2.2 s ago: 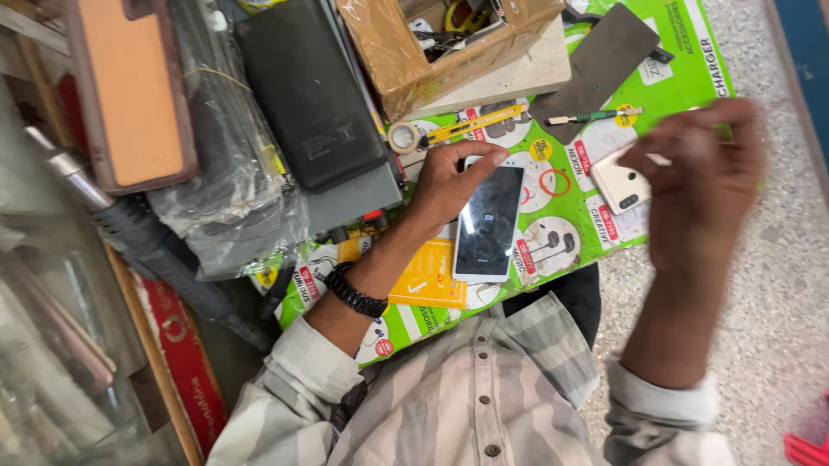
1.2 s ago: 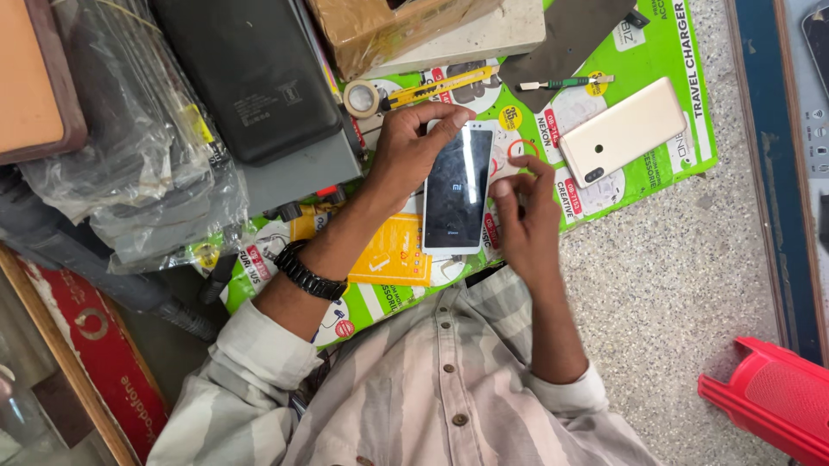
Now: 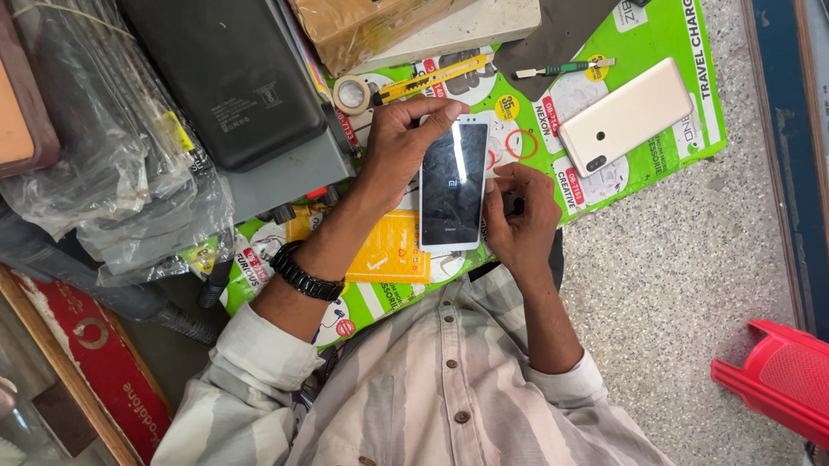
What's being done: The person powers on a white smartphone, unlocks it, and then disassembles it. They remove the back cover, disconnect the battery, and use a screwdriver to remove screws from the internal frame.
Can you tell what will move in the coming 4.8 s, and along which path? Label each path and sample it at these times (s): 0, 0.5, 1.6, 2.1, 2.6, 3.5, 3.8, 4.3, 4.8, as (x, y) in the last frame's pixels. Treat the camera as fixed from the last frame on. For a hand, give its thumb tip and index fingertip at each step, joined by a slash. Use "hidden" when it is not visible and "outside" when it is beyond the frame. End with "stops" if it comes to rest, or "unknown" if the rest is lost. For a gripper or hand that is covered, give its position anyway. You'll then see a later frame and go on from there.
right hand: (491, 183)/(505, 171) (492, 183)/(501, 176) (490, 188)/(499, 178) (492, 188)/(502, 178) (492, 186)/(502, 175) (467, 214)/(515, 159) (470, 212)/(514, 156) (479, 207)/(525, 156) (481, 199)/(520, 153)

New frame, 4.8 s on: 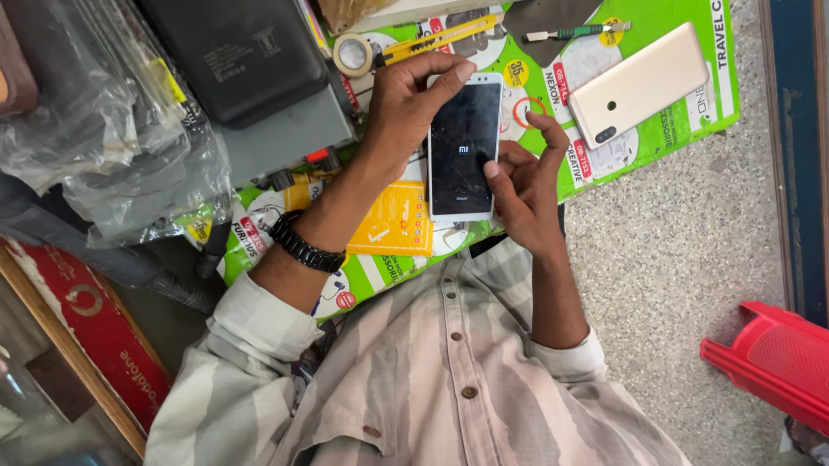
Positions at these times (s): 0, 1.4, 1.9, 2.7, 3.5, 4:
left hand: (466, 73)/(471, 71) (442, 52)/(471, 76) stops
right hand: (490, 166)/(533, 117) (503, 158)/(525, 120) (503, 158)/(522, 121) (501, 158)/(523, 121) (503, 157)/(508, 109) (502, 158)/(507, 110)

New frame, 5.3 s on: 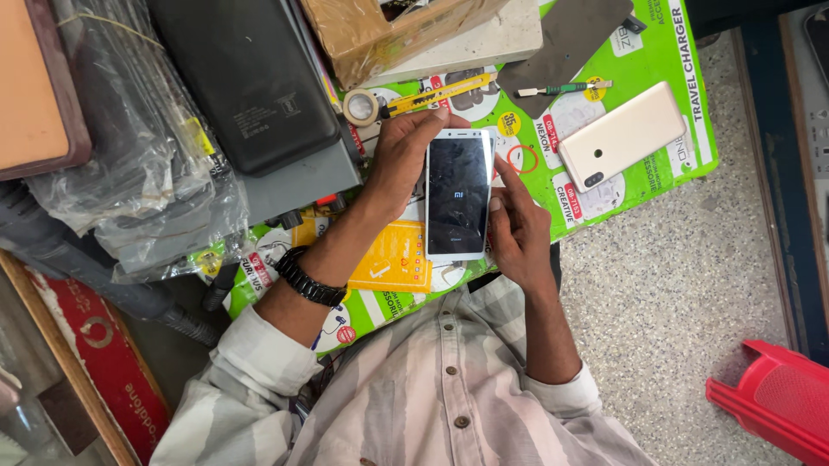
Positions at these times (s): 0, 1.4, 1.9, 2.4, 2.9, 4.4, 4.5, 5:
white smartphone: (459, 194) outside outside outside outside outside outside outside
left hand: (443, 108)/(467, 132) outside outside outside outside outside outside outside
right hand: (497, 201)/(501, 157) outside outside outside outside outside outside outside

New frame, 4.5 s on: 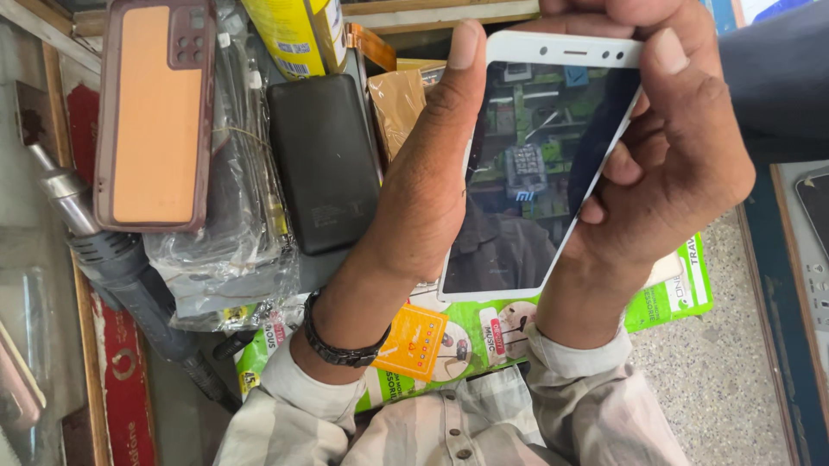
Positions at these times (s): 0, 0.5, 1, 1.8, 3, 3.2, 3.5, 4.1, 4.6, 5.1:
white smartphone: (534, 171) (535, 168) (549, 167) (572, 170) (566, 171) (564, 170) (553, 169) (562, 179) (562, 179) (525, 153)
left hand: (441, 44)/(588, 113) (445, 39)/(589, 114) (476, 32)/(571, 93) (484, 88)/(516, 184) (473, 117)/(563, 193) (475, 109)/(554, 198) (469, 102)/(545, 174) (479, 80)/(569, 116) (468, 53)/(619, 146) (422, 22)/(576, 57)
right hand: (691, 46)/(618, 42) (691, 69)/(631, 68) (716, 90)/(652, 85) (737, 105)/(677, 68) (717, 102)/(644, 76) (714, 106)/(639, 78) (719, 104)/(642, 78) (736, 106)/(653, 105) (734, 132)/(657, 75) (548, 206)/(747, 26)

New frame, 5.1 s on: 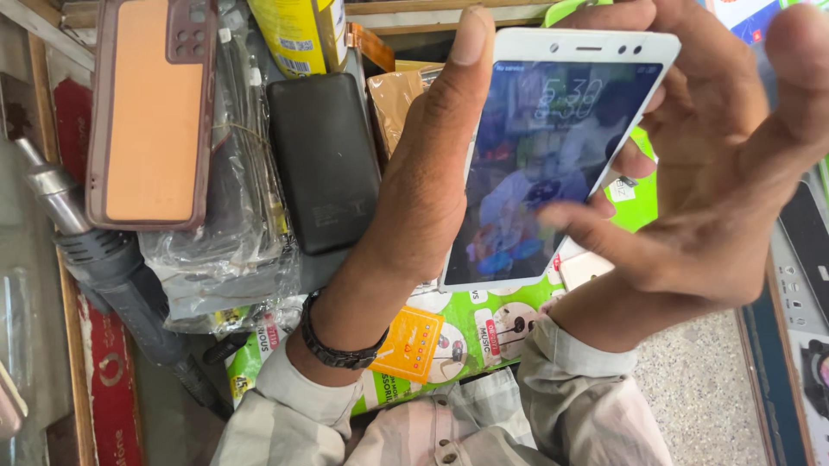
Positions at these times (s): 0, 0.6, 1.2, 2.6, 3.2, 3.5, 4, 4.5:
white smartphone: (544, 162) (524, 126) (518, 124) (547, 136) (569, 152) (560, 150) stops
left hand: (447, 20)/(600, 64) (398, 15)/(578, 45) (368, 45)/(480, 3) (422, 23)/(595, 72) (496, 58)/outside (486, 83)/(490, 29) (484, 116)/(473, 36) (480, 84)/(487, 23)
right hand: (559, 214)/(794, 42) (558, 242)/(789, 47) (517, 279)/(649, 93) (557, 255)/(732, 97) (524, 252)/(731, 74) (517, 215)/(707, 45) (520, 288)/(669, 100) (529, 288)/(633, 102)

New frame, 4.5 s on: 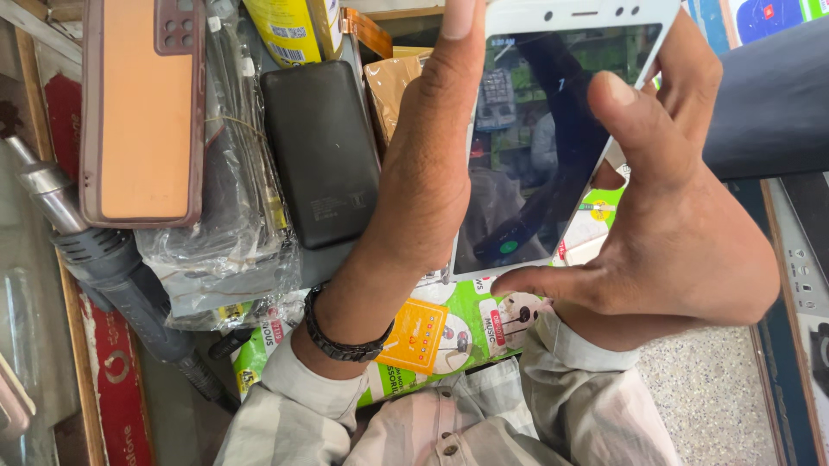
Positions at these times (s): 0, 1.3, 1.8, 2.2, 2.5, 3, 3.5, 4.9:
white smartphone: (544, 142) (537, 142) (541, 138) (551, 160) (532, 207) (482, 321) (468, 298) (470, 301)
left hand: (463, 78)/(469, 17) (435, 9)/(592, 86) (424, 27)/(568, 72) (436, 30)/(583, 94) (435, 90)/(589, 128) (447, 264)/(509, 259) (432, 246)/(492, 264) (435, 243)/(500, 242)
right hand: (523, 283)/(612, 89) (565, 208)/(687, 86) (605, 194)/(671, 106) (640, 179)/(779, 74) (632, 329)/(702, 126) (491, 350)/(514, 285) (491, 372)/(497, 281) (476, 362)/(496, 279)

